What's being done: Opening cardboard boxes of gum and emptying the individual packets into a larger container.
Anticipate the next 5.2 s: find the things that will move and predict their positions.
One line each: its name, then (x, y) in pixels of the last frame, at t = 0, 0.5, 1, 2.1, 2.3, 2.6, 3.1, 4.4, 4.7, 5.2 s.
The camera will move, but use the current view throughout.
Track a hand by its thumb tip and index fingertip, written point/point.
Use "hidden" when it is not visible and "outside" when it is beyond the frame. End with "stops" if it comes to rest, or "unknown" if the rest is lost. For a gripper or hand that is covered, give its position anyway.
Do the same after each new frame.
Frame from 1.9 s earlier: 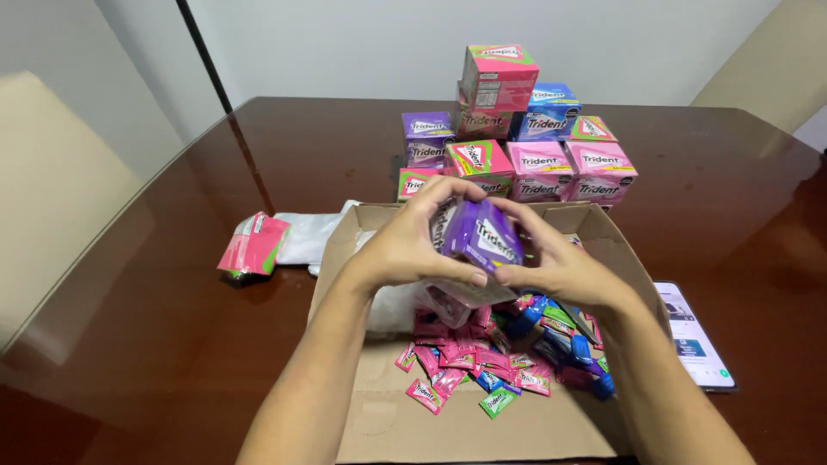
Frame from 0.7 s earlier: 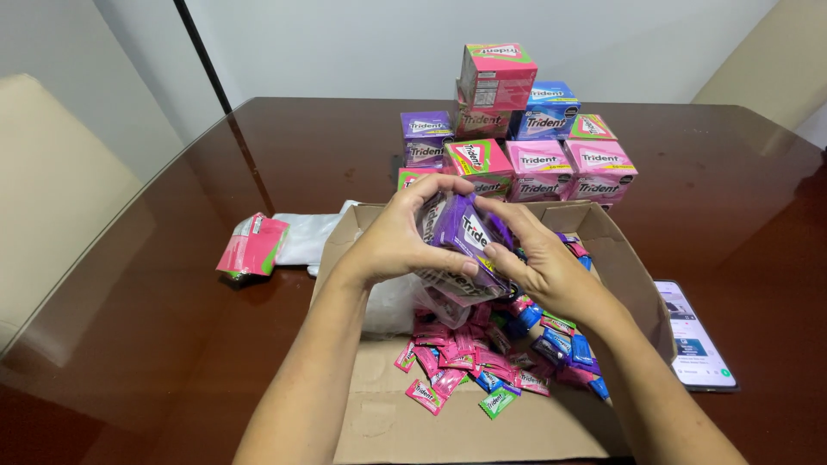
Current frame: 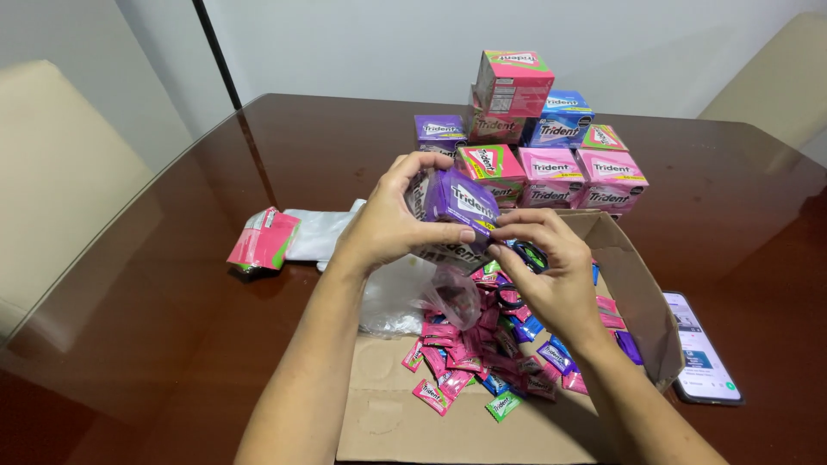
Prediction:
purple Trident gum box: (455, 213) (458, 214) (458, 213) (503, 224) (505, 223) (499, 227) (508, 239) (480, 222) (483, 225) (496, 228)
left hand: (472, 242)/(450, 165) (477, 243)/(453, 166) (479, 242)/(455, 166) (498, 263)/(488, 173) (492, 255)/(474, 182) (494, 212)/(475, 170) (508, 232)/(489, 183) (472, 181)/(480, 174) (489, 192)/(479, 181) (496, 196)/(478, 181)
right hand: (492, 246)/(491, 235) (500, 243)/(497, 229) (498, 242)/(497, 230) (504, 241)/(529, 186) (519, 229)/(536, 187) (518, 222)/(524, 181) (566, 214)/(546, 207) (499, 241)/(513, 197) (502, 246)/(504, 206) (506, 241)/(492, 216)

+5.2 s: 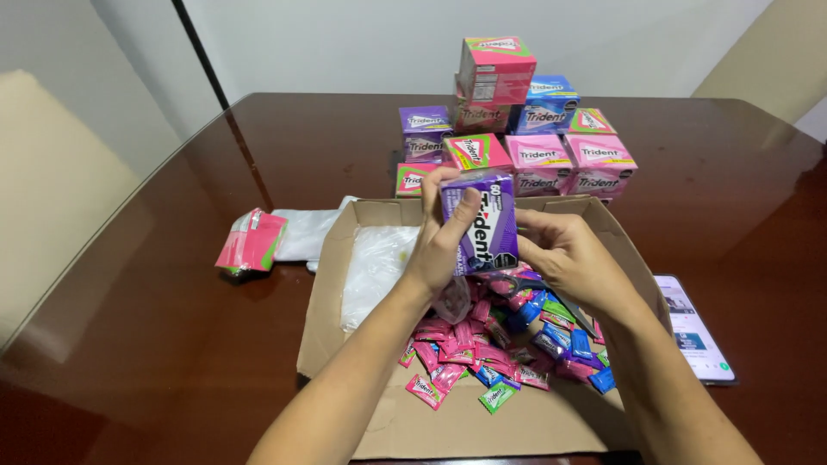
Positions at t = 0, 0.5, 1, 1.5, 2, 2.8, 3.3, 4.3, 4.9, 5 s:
purple Trident gum box: (479, 222) (473, 227) (482, 232) (503, 283) (502, 281) (512, 266) (521, 256) (499, 190) (502, 233) (507, 234)
left hand: (477, 190)/(460, 176) (460, 189)/(456, 185) (494, 210)/(458, 169) (504, 361)/(544, 230) (491, 347)/(540, 225) (497, 324)/(543, 217) (500, 290)/(560, 226) (418, 171)/(447, 165) (482, 222)/(473, 190) (484, 241)/(480, 188)
right hand: (490, 234)/(476, 210) (524, 214)/(518, 221) (508, 224)/(517, 219) (532, 237)/(526, 229) (532, 243)/(527, 231) (530, 231)/(531, 226) (547, 222)/(549, 224) (634, 192)/(517, 238) (509, 224)/(511, 200) (506, 220)/(517, 195)

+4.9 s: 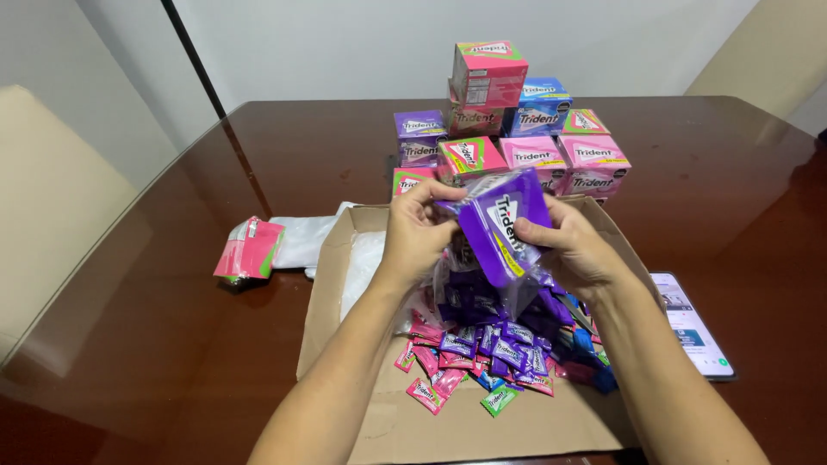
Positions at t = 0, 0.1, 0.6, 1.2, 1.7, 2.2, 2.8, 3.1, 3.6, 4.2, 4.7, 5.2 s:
purple Trident gum box: (498, 232) (503, 234) (493, 242) (499, 241) (495, 249) (489, 221) (476, 215) (486, 221) (503, 223) (503, 230) (513, 254) (503, 257)
left hand: (477, 222)/(468, 190) (480, 241)/(475, 188) (494, 248)/(473, 207) (501, 259)/(488, 207) (503, 237)/(486, 216) (465, 192)/(448, 191) (462, 185)/(453, 187) (510, 254)/(479, 198) (502, 228)/(500, 213) (506, 220)/(492, 203) (532, 237)/(514, 232) (512, 213)/(501, 214)
right hand: (504, 223)/(506, 199) (501, 219)/(511, 194) (520, 244)/(504, 186) (500, 232)/(513, 188) (485, 242)/(488, 204) (486, 282)/(501, 172) (515, 242)/(490, 219) (501, 244)/(502, 229) (503, 230)/(508, 199) (503, 222)/(515, 191) (542, 235)/(530, 222) (535, 212)/(538, 246)

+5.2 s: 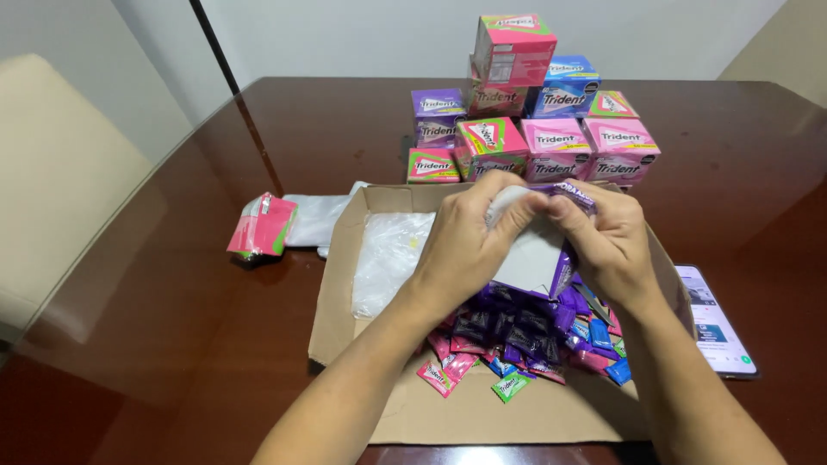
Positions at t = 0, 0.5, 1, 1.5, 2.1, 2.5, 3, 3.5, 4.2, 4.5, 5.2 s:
purple Trident gum box: (534, 243) (538, 257) (401, 200) (213, 234) (192, 237) (172, 224) (182, 224) stops
flattened pink gum box: (262, 226) (262, 226) (262, 226) (262, 226) (219, 239) (244, 230) (234, 227) stops
blue Trident gum box: (567, 87) (567, 87) (567, 87) (567, 87) (567, 87) (567, 87) (567, 87) (567, 87) (569, 83) (572, 85) (494, 140)
left hand: (543, 197)/(529, 198) (553, 206)/(524, 244) (413, 159)/(402, 173) (188, 210)/(190, 228) (193, 240)/(190, 252) (250, 243)/(217, 211) (346, 179)/(323, 148) (514, 251)/(503, 241) (493, 241)/(477, 224) (492, 236)/(477, 223) (491, 183)/(483, 131)
right hand: (562, 198)/(564, 233) (572, 191)/(558, 235) (423, 200)/(427, 189) (261, 199)/(260, 174) (255, 233)/(236, 215) (264, 226)/(249, 214) (364, 193)/(358, 179) (516, 244)/(512, 241) (535, 105)/(583, 69) (553, 102)/(598, 78) (534, 202)/(540, 159)

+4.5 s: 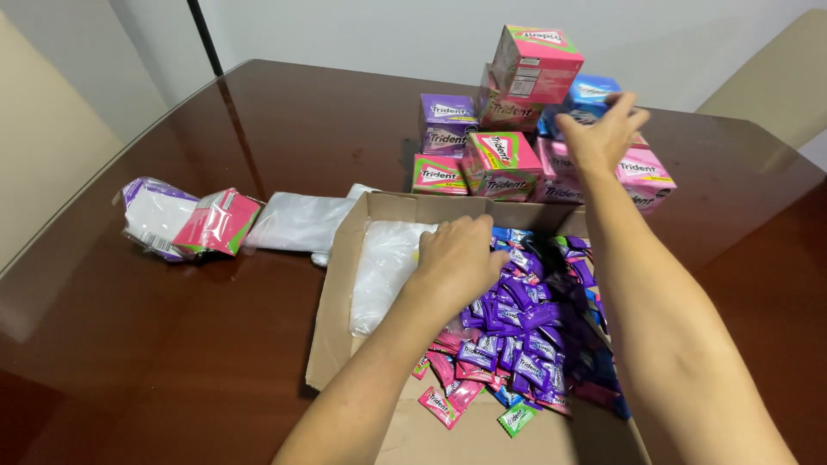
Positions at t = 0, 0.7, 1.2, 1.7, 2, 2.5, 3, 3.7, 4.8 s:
blue Trident gum box: (585, 106) (531, 159) (456, 129) (466, 165) (488, 187) (504, 204) (510, 210) (517, 212) (505, 206)
dark-handled scissors: (557, 271) (557, 271) (579, 302) (585, 237) (599, 207) (647, 173) (689, 164) (759, 188) (690, 241)
left hand: (503, 255)/(486, 239) (531, 206)/(517, 147) (437, 148)/(452, 135) (445, 151)/(469, 158) (458, 156)/(494, 175) (526, 186)/(482, 149) (503, 184)/(515, 199) (540, 212)/(492, 155) (541, 206)/(467, 164)
right hand: (565, 120)/(612, 102) (564, 227)/(570, 182) (539, 295)/(547, 284) (570, 229)/(573, 227) (592, 209)/(597, 215) (632, 186)/(628, 176) (661, 184)/(649, 167) (681, 191)/(726, 192) (610, 199)/(618, 210)

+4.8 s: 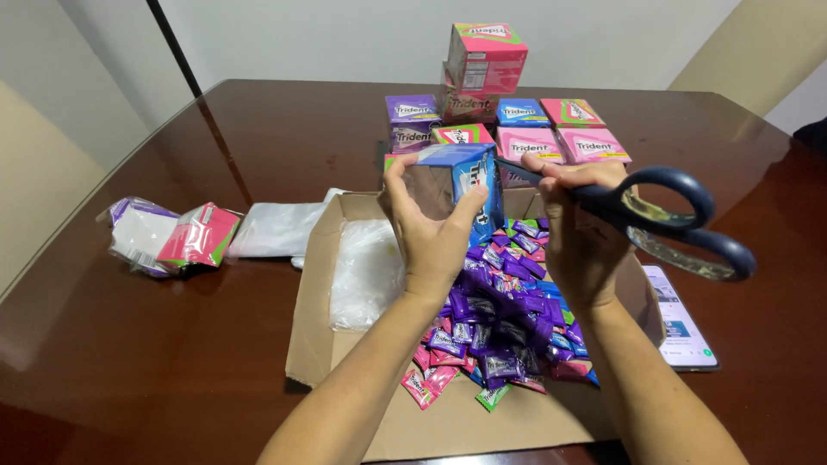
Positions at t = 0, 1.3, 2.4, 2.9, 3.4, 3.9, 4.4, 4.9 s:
blue Trident gum box: (452, 194) (460, 261) (469, 239) (458, 244) (456, 234) (445, 221) (471, 213) (476, 214)
dark-handled scissors: (607, 207) (521, 197) (518, 264) (514, 276) (535, 250) (540, 271) stops
left hand: (485, 191)/(415, 159) (436, 145)/(440, 146) (474, 257)/(466, 205) (455, 246)/(453, 201) (458, 235)/(458, 200) (448, 221)/(422, 189) (497, 220)/(440, 154) (492, 219)/(457, 170)
right hand: (539, 177)/(548, 187) (544, 178)/(519, 167) (498, 279)/(487, 276) (522, 289)/(496, 287) (524, 259)/(503, 255) (562, 280)/(553, 262) (494, 220)/(485, 198) (507, 198)/(495, 182)

